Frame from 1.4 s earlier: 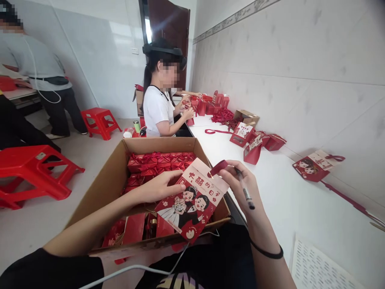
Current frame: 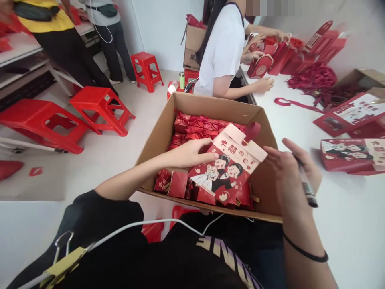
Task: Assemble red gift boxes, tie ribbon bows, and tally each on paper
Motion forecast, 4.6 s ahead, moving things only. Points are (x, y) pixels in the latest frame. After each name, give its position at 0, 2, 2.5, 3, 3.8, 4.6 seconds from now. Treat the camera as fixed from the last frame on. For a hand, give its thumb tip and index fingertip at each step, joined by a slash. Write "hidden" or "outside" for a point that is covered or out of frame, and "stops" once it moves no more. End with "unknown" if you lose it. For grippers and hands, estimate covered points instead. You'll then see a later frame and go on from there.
clear pen with black cap: (304, 181) (269, 198) (266, 189) (263, 182) outside outside
red gift box with cartoon couple: (353, 155) (353, 155) (353, 155) (353, 155) (354, 229) (366, 251)
right hand: (281, 153)/(282, 143) (269, 190)/(263, 187) unknown

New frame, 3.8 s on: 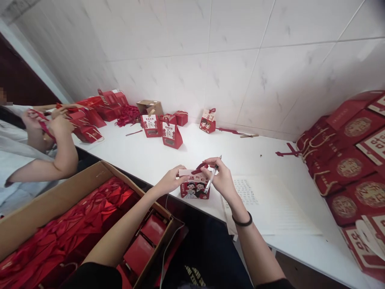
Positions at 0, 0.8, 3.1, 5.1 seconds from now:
clear pen with black cap: (212, 175) (215, 191) (228, 203) (268, 212)
red gift box with cartoon couple: (195, 185) (202, 192) (130, 204) hidden
left hand: (190, 175)/(188, 176) (200, 174)/(197, 170) (117, 200)/(122, 198) unknown
right hand: (202, 167)/(206, 162) (205, 177)/(205, 175) (221, 197)/(223, 191) (241, 195)/(247, 204)

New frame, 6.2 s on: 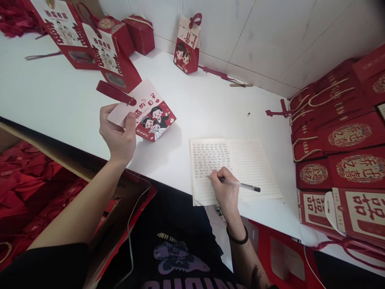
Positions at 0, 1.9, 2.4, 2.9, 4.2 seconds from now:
clear pen with black cap: (236, 184) hidden hidden (247, 196) (239, 180)
red gift box with cartoon couple: (146, 115) outside (62, 235) hidden hidden
left hand: (135, 113)/(122, 108) outside (62, 243)/(51, 251) (33, 210)/(17, 220) unknown

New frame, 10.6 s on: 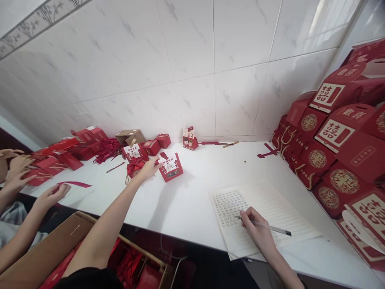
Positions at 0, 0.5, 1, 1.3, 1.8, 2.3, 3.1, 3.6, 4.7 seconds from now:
clear pen with black cap: (265, 226) (214, 197) (218, 199) (216, 213) (216, 211) (222, 211) (219, 212) (264, 234) (258, 235)
red and white windowed gift box with red ribbon: (171, 167) (196, 210) (195, 213) (194, 215) (195, 214) (196, 214) (195, 215) (195, 203) (184, 199)
left hand: (162, 163)/(161, 162) (188, 200)/(188, 197) (193, 192)/(189, 189) (191, 194)/(198, 190) (189, 197)/(198, 188) (190, 197)/(198, 189) (190, 200)/(196, 188) (185, 203)/(185, 194) (170, 203)/(175, 199)
right hand: (239, 210)/(245, 222) (194, 192)/(197, 184) (195, 185)/(197, 186) (199, 199)/(200, 194) (198, 198)/(202, 194) (198, 195)/(208, 195) (201, 196)/(208, 195) (247, 212)/(246, 213) (244, 216)/(243, 215)

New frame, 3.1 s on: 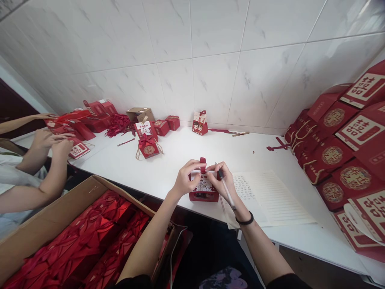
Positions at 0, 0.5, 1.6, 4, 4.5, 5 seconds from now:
clear pen with black cap: (226, 187) (262, 212) (256, 213) hidden (277, 216) (277, 206)
red and white windowed gift box with red ribbon: (204, 186) (202, 178) (193, 174) outside hidden hidden
left hand: (199, 175)/(206, 165) (193, 178)/(193, 171) (178, 176)/(183, 173) outside unknown
right hand: (210, 172)/(217, 173) (250, 193)/(247, 194) (246, 196)/(244, 196) unknown

